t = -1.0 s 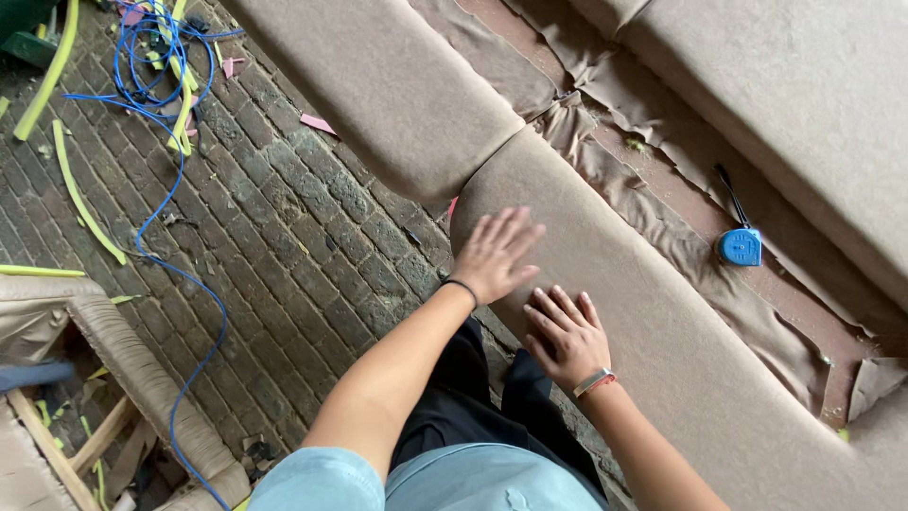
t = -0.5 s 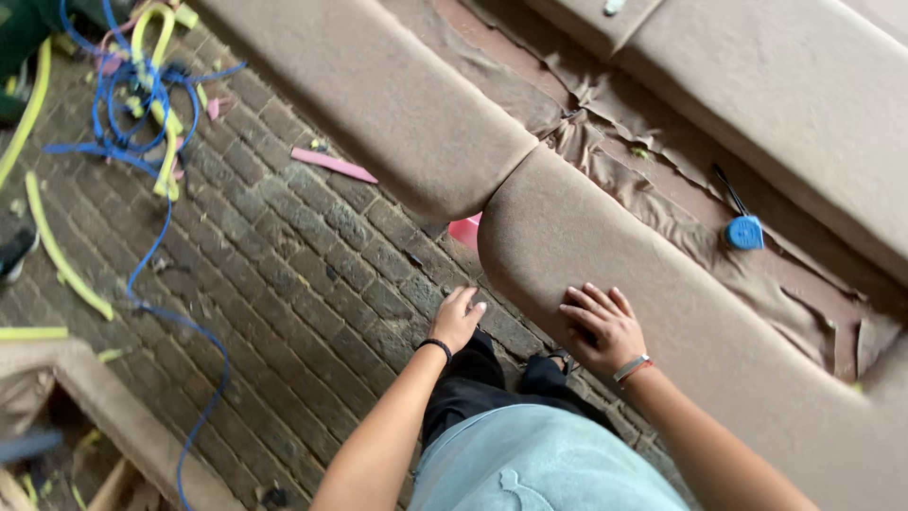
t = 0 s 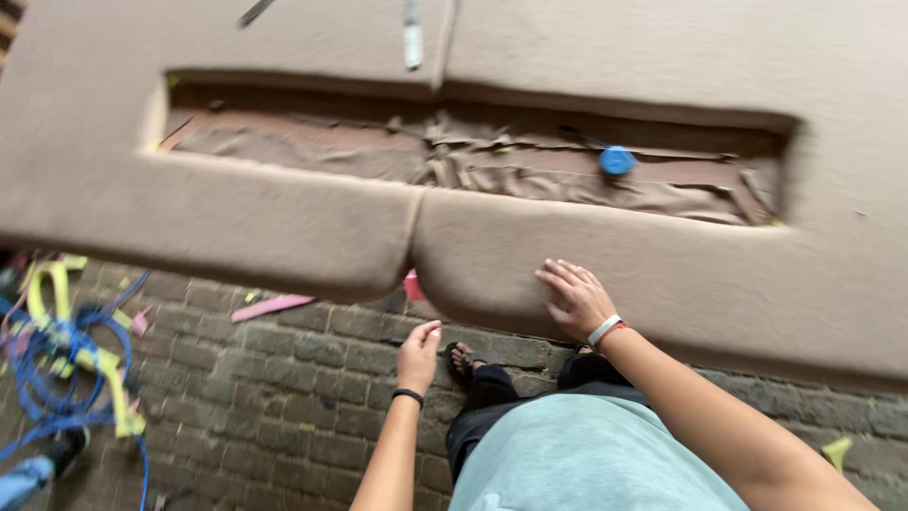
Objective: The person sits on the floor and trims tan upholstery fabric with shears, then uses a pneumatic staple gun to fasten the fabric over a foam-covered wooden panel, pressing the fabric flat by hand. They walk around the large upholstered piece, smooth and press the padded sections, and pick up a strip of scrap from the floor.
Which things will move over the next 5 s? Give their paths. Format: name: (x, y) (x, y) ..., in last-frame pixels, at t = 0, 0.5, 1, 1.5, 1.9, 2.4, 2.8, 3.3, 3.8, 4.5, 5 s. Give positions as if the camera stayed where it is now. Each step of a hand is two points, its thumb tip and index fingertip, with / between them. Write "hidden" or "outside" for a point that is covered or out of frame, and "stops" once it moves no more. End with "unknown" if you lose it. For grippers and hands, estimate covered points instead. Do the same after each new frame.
long flat yellow strip: hidden outside outside outside outside outside outside outside outside outside (833, 270)
left hand: (436, 330)/(438, 321) (539, 304)/(525, 280) (676, 297)/(683, 267) (789, 287)/(798, 247) (883, 369)/(881, 314) outside outside outside outside outside outside
right hand: (549, 303)/(540, 276) (753, 288)/(774, 260) (816, 341)/(844, 319) outside outside outside outside outside outside outside outside/(894, 221)

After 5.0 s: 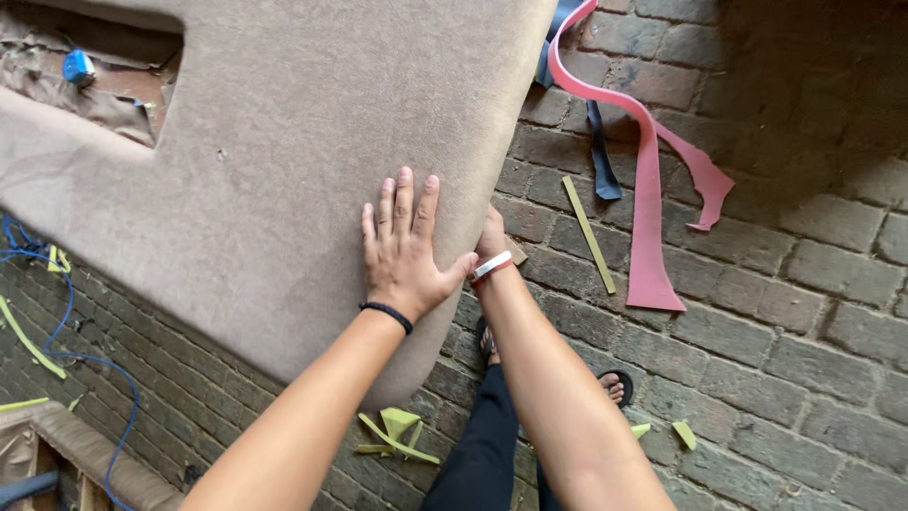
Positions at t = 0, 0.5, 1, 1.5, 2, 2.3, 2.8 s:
left hand: (473, 260)/(430, 177) (481, 271)/(435, 189) (501, 210)/(470, 138) (472, 285)/(489, 229) (427, 279)/(394, 216) (419, 278)/(396, 204) (366, 327)/(348, 288)
right hand: (469, 180)/(438, 172) (483, 203)/(464, 194) (487, 191)/(469, 170) (539, 281)/(533, 283) (546, 256)/(545, 256) (482, 244)/(483, 244) (399, 171)/(403, 174)

